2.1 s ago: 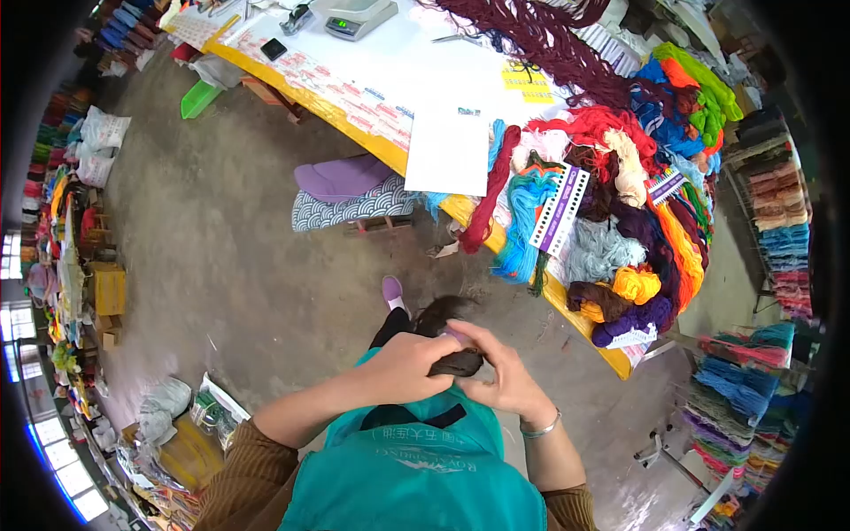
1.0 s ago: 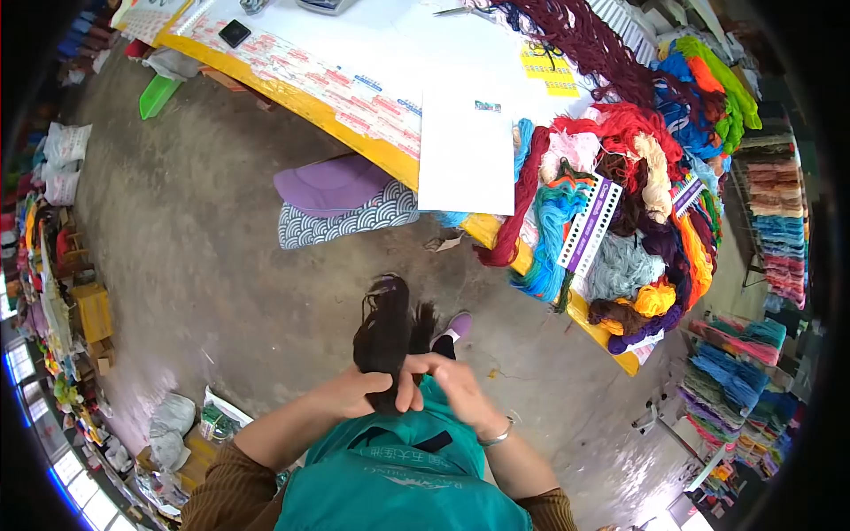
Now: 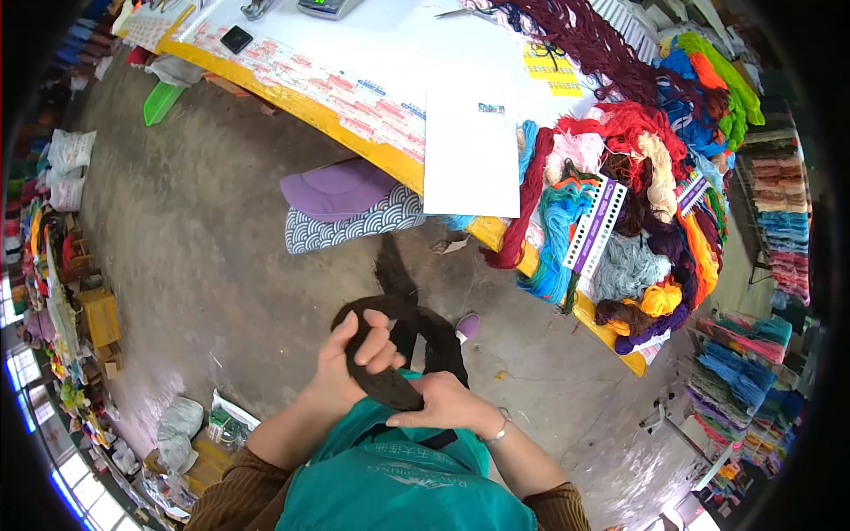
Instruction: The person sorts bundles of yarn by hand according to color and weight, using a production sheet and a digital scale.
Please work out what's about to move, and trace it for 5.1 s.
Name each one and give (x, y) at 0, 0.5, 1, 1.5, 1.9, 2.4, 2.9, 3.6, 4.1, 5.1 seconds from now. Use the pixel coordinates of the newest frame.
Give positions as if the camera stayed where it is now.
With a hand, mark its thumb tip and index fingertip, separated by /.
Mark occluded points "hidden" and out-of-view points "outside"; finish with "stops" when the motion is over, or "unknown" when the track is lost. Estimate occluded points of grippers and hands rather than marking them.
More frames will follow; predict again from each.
dark brown yarn skein: (372, 365) (199, 365) (318, 388) (359, 371) (367, 354) (441, 390) (556, 441) (604, 451) (562, 435) (478, 384)
left hand: (345, 311)/(376, 324) (221, 463)/(251, 453) (395, 456)/(397, 356) (332, 352)/(387, 328) (350, 354)/(389, 350) (478, 412)/(509, 376) (584, 452)/(601, 420) (626, 463)/(635, 442) (592, 451)/(607, 418) (523, 414)/(535, 372)
right hand: (395, 421)/(406, 400) (462, 385)/(462, 362) (357, 438)/(358, 414) (378, 419)/(394, 410) (417, 390)/(420, 367) (484, 412)/(489, 399) (597, 448)/(594, 448) (625, 457)/(621, 457) (594, 447)/(592, 448) (544, 407)/(541, 409)

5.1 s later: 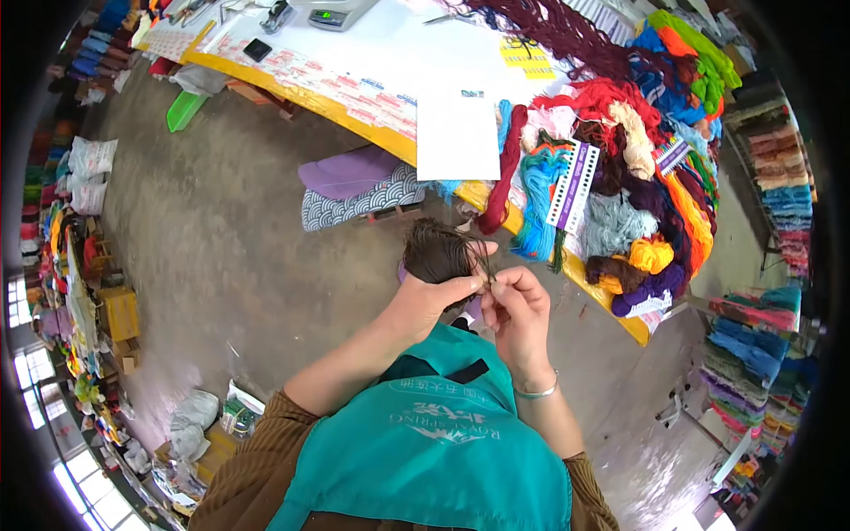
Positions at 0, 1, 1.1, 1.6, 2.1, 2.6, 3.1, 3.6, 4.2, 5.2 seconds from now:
dark brown yarn skein: (436, 255) (582, 329) (592, 336) (606, 355) (601, 355) (595, 349) (588, 372) (589, 372) (584, 366) (586, 344)
left hand: (477, 283)/(486, 251) (605, 357)/(620, 337) (613, 360)/(623, 342) (630, 359)/(638, 341) (621, 365)/(634, 349) (612, 363)/(609, 365) (609, 355)/(631, 348) (617, 371)/(628, 346) (606, 367)/(620, 348) (604, 361)/(620, 340)
right hand: (500, 284)/(496, 284) (605, 361)/(601, 364) (620, 370)/(612, 379) (622, 368)/(621, 359) (628, 368)/(629, 366) (628, 377)/(623, 373) (618, 374)/(622, 356) (614, 375)/(617, 372) (617, 376)/(616, 373) (619, 368)/(612, 365)

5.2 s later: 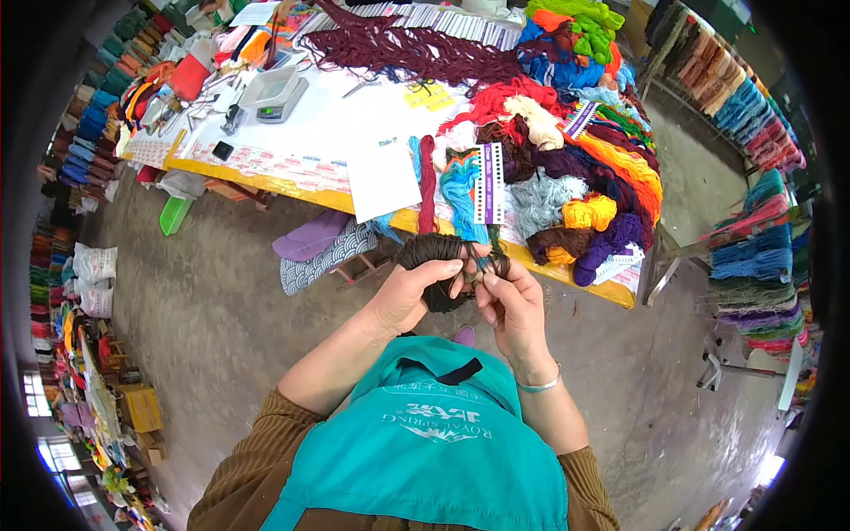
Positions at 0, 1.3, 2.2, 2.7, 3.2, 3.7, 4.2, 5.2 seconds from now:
dark brown yarn skein: (433, 256) (439, 257) (446, 269) (441, 267) (436, 254) (435, 252) (443, 275) (432, 258)
small bunch of dark brown strands: (499, 264) (500, 260) (498, 270) (506, 264) (505, 263) (497, 264) (516, 251) (489, 275)
left hand: (453, 263)/(480, 249) (476, 282)/(475, 281) (459, 253)/(491, 251) (457, 254)/(485, 248) (466, 269)/(480, 247) (464, 265)/(480, 249) (439, 244)/(484, 239) (456, 282)/(467, 277)
right hand: (493, 274)/(482, 273) (494, 272)/(487, 271) (470, 281)/(471, 270) (485, 274)/(482, 267) (487, 272)/(484, 268) (481, 270)/(474, 263) (513, 260)/(502, 255) (480, 290)/(468, 280)

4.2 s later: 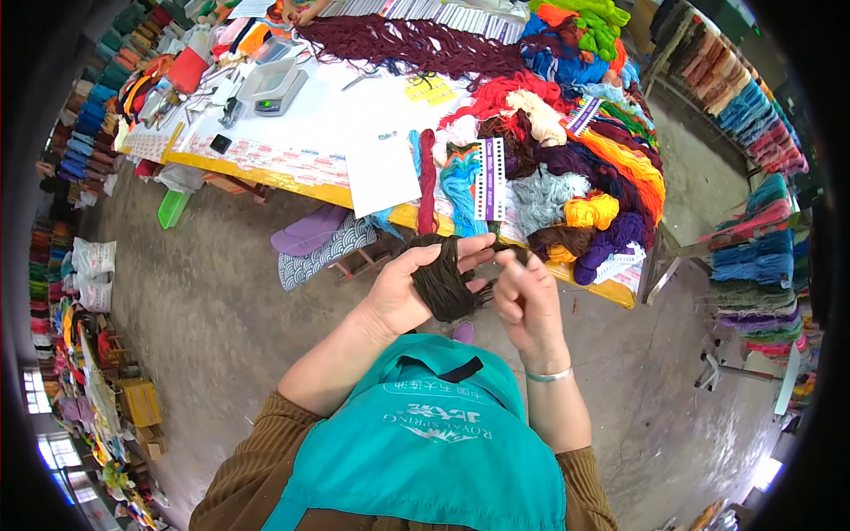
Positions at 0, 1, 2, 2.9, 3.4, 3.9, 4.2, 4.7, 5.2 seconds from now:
dark brown yarn skein: (442, 279) (431, 262) (249, 279) (457, 312) (350, 226) (412, 293) (422, 258) (498, 306) (630, 235)
small bunch of dark brown strands: (518, 255) (490, 280) (678, 327) (497, 234) (507, 258) (514, 242) (536, 256) (541, 314) (616, 373)
left hand: (439, 247)/(485, 242) (456, 286)/(467, 281) (248, 244)/(254, 253) (488, 386)/(499, 374) (452, 189)/(474, 148) (415, 375)/(465, 332) (475, 297)/(457, 287) (521, 294)/(526, 284) (655, 173)/(647, 132)
right hand: (515, 264)/(504, 258) (480, 294)/(468, 284) (723, 313)/(718, 300) (445, 228)/(451, 222) (468, 261)/(477, 246) (486, 261)/(483, 242) (489, 286)/(496, 267) (527, 314)/(526, 316) (640, 400)/(635, 406)

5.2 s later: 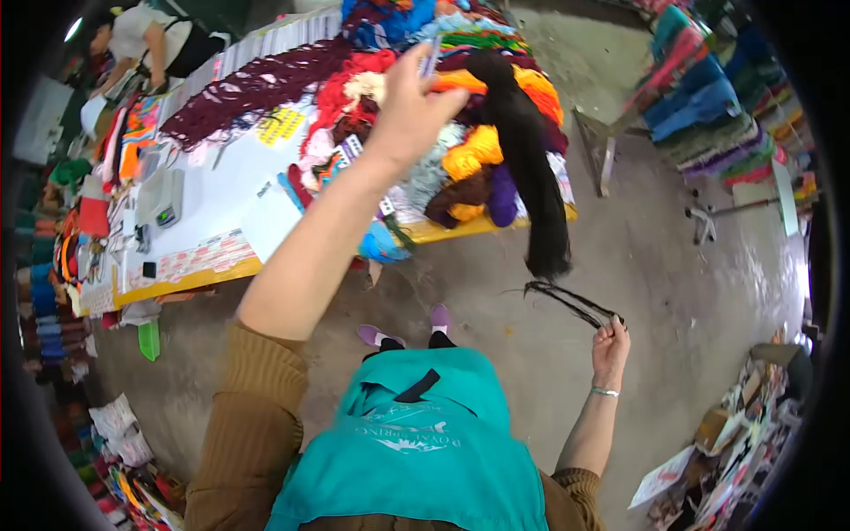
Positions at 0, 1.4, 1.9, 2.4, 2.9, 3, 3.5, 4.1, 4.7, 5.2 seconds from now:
dark brown yarn skein: (526, 153) (479, 116) stops
small bunch of dark brown strands: (578, 303) (329, 210) (357, 202) (382, 162) (350, 220) (353, 221) (358, 219) (352, 224) (343, 226) (345, 227)
purple and white thread card with blue, orange and green threads: (365, 179) (365, 179) (365, 179) (363, 173) (356, 225) stops
left hand: (462, 93)/(434, 53) (323, 207)/(328, 213) (355, 201)/(357, 205) (352, 176)/(356, 178) (349, 231)/(349, 226) (351, 231)/(350, 224) (345, 224)/(350, 228) (330, 242)/(330, 241) (335, 233)/(336, 235) (336, 230)/(340, 236)
right hand: (619, 318)/(616, 326) (315, 227)/(321, 200) (356, 204)/(350, 195) (385, 161)/(384, 160) (352, 220)/(351, 218) (353, 222)/(352, 219) (353, 222)/(353, 217) (349, 226)/(351, 221) stops

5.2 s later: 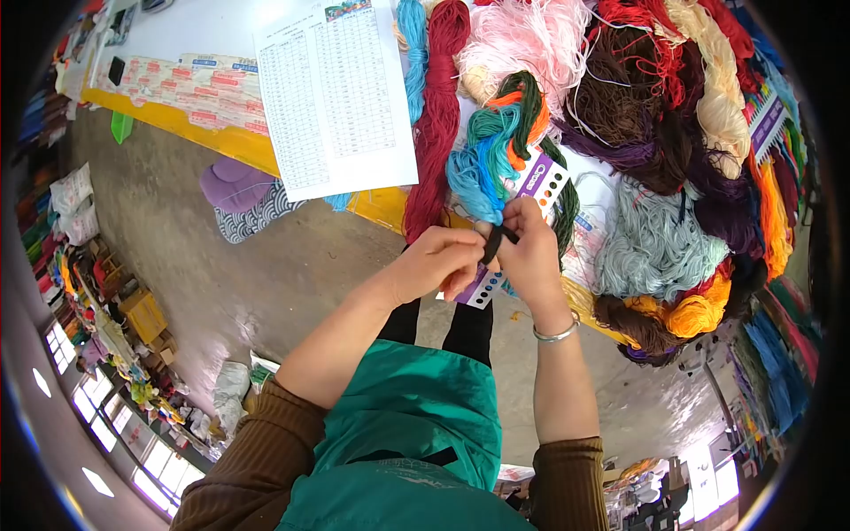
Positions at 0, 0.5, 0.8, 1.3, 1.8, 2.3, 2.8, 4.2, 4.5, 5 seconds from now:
small bunch of dark brown strands: (494, 242) (494, 240) (459, 217) (451, 219) (467, 226) (477, 222) (496, 222) (435, 204) (413, 193) (432, 216)
left hand: (478, 251)/(478, 268) (479, 243)/(489, 228) (371, 215)/(382, 220) (427, 249)/(425, 206) (454, 246)/(450, 234) (455, 222)/(448, 215) (464, 217)/(457, 214) (394, 203)/(401, 201) (351, 188)/(351, 176) (290, 124)/(256, 114)
right hand: (491, 227)/(506, 217) (483, 240)/(508, 210) (489, 227)/(508, 208) (482, 234)/(508, 212) (489, 235)/(488, 222) (495, 236)/(501, 226) (502, 232)/(509, 223) (483, 220)/(502, 218) (490, 214)/(506, 210) (529, 213)/(548, 211)

